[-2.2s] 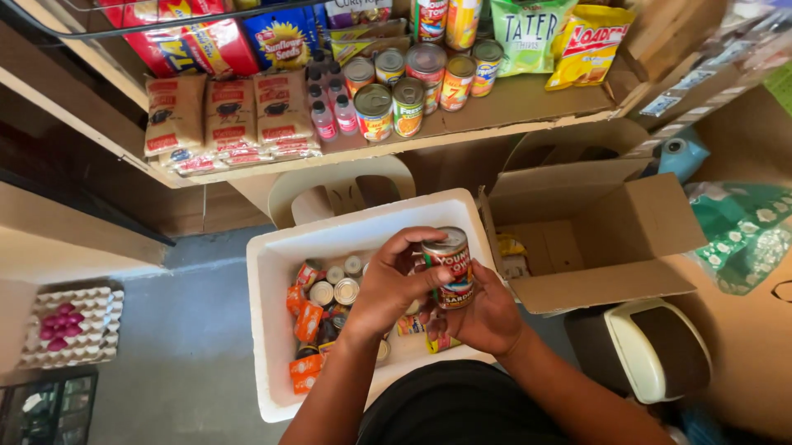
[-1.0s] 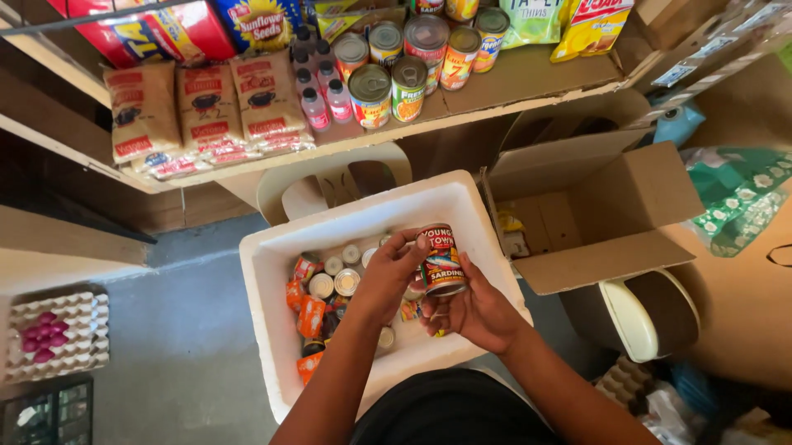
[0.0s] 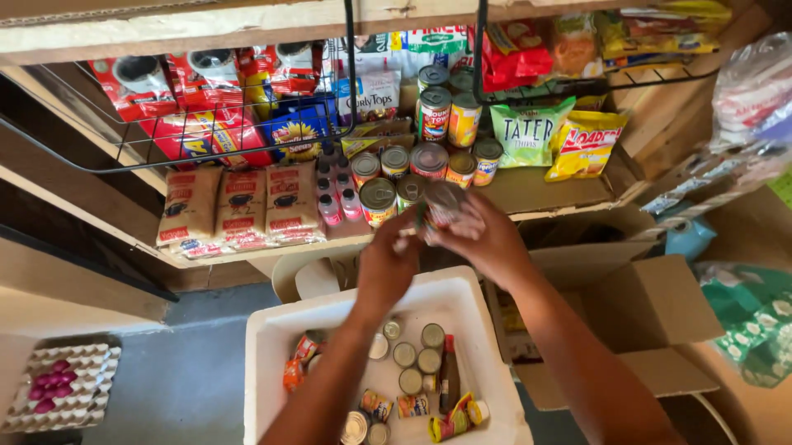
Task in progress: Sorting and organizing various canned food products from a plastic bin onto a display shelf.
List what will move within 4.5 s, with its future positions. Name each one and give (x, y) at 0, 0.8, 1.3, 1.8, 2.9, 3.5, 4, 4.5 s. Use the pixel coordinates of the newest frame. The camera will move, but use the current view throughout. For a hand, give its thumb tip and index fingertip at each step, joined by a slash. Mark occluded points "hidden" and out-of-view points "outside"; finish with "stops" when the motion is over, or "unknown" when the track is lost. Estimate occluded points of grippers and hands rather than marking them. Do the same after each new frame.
Young's Town sardines can: (445, 208) (358, 140) (373, 127) (391, 133) (431, 132) hidden hidden hidden
left hand: (423, 237)/(416, 206) (339, 159)/(341, 146) (351, 150)/(354, 122) (371, 154)/(374, 123) (403, 162)/(415, 125) (387, 279)/(391, 263) (390, 377)/(382, 365) (376, 346)/(373, 330)
right hand: (439, 235)/(448, 198) (358, 163)/(362, 129) (372, 153)/(375, 120) (392, 154)/(393, 117) (430, 152)/(432, 114) (425, 278)/(423, 256) (423, 372)/(420, 361) (389, 340)/(376, 320)

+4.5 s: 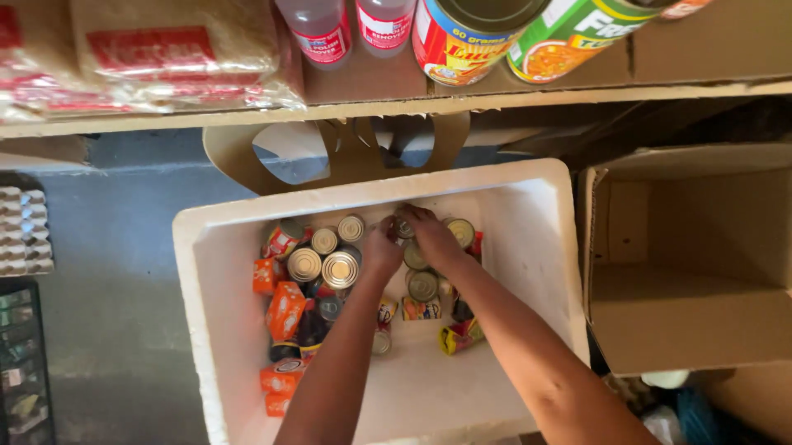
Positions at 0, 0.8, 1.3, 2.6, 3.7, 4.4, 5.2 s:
green Fresca tuna can: (403, 227) outside outside outside outside (740, 96) outside
left hand: (397, 242)/(393, 217) outside/(444, 348) outside outside outside/(609, 404) (759, 200)/(790, 69) (617, 114)/(655, 40)
right hand: (416, 239)/(400, 210) outside/(485, 379) outside outside outside/(656, 408) (736, 183)/outside (662, 50)/outside

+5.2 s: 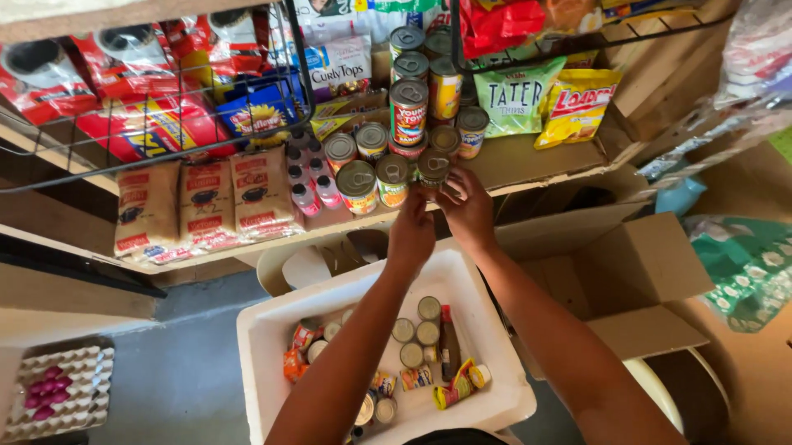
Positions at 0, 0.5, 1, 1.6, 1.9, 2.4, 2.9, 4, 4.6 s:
red Lucky 7 can: (385, 410) (385, 410) (385, 410) (385, 423) (382, 409) (388, 359) (416, 339) (437, 325) (454, 329)
left hand: (429, 218)/(429, 190) (409, 256)/(413, 243) (363, 355)/(366, 341) (366, 412)/(368, 400) (367, 416)/(373, 398) (382, 380)/(373, 351) (424, 389)/(398, 323) (452, 411)/(447, 347) (466, 433)/(448, 358)
right hand: (431, 193)/(445, 166) (437, 248)/(444, 225) (413, 370)/(411, 361) (379, 428)/(375, 412) (373, 425)/(374, 412) (374, 372)/(375, 343) (435, 369)/(430, 324) (483, 354)/(450, 317) (508, 373)/(470, 336)

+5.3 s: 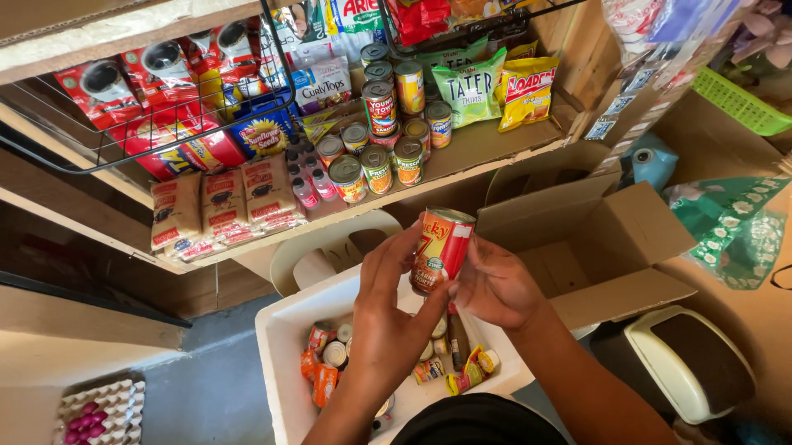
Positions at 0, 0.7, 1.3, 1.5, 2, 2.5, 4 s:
red Lucky 7 can: (441, 251) (418, 248) (427, 254) (438, 245) (451, 182) (438, 165) (445, 154)
left hand: (446, 284)/(415, 224) (420, 269)/(389, 220) (417, 265)/(408, 234) (429, 254)/(422, 227) (452, 178)/(435, 144) (443, 172)/(420, 136) (325, 347)/(309, 332)
right hand: (475, 238)/(437, 231) (437, 260)/(426, 224) (450, 254)/(438, 230) (460, 244)/(451, 219) (467, 170)/(465, 148) (448, 150)/(447, 127) (342, 333)/(335, 323)

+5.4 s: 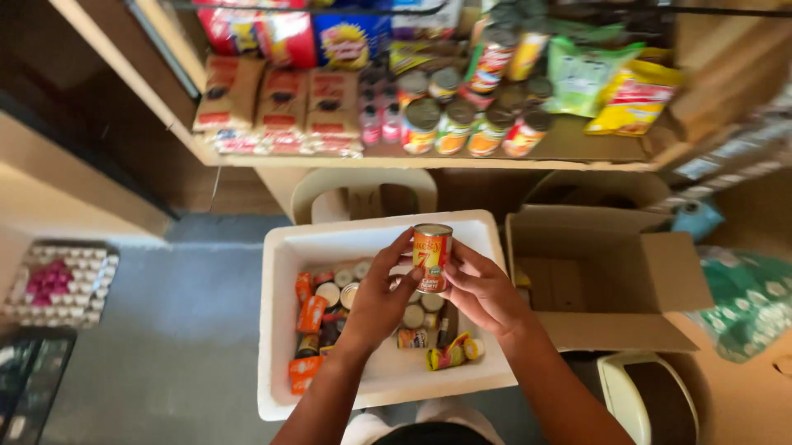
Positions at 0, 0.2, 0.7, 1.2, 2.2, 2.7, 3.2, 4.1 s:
red Lucky 7 can: (431, 257) (475, 260) (523, 287) (541, 291) (527, 286) (545, 269) (547, 249) outside
left hand: (421, 273)/(410, 230) (466, 281)/(453, 231) (516, 309)/(513, 248) (531, 306)/(531, 248) (518, 301)/(505, 256) (534, 287)/(526, 240) (523, 272)/(520, 224) outside
right hand: (450, 266)/(431, 238) (491, 264)/(465, 240) (549, 281)/(528, 243) (571, 287)/(548, 247) (554, 288)/(534, 248) (577, 267)/(552, 238) (597, 231)/(547, 214) outside

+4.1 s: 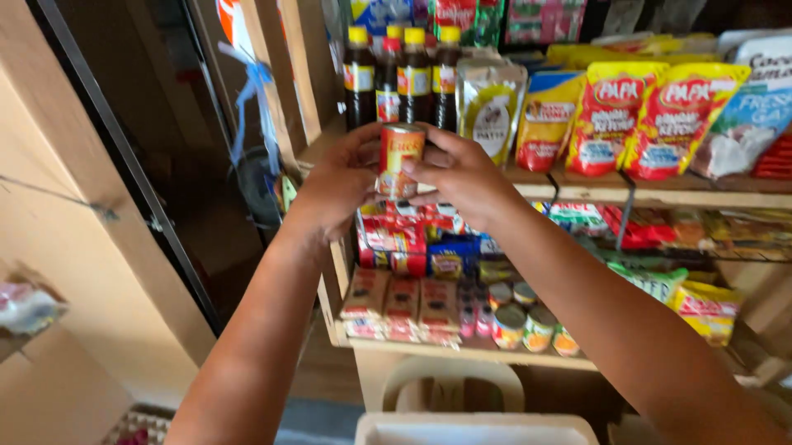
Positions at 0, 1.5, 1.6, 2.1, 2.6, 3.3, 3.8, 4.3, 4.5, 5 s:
red Lucky 7 can: (400, 162) (362, 119) (363, 123) (363, 121) (359, 118) hidden hidden hidden hidden hidden
left hand: (384, 176)/(390, 127) (365, 134)/(356, 112) (363, 132)/(356, 109) (352, 133)/(352, 112) (347, 128)/(338, 105) (401, 314)/(409, 285) outside outside outside outside
right hand: (406, 165)/(401, 132) (364, 135)/(370, 119) (367, 135)/(373, 122) (369, 134)/(370, 123) (376, 139)/(383, 123) (435, 312)/(423, 293) outside outside outside outside

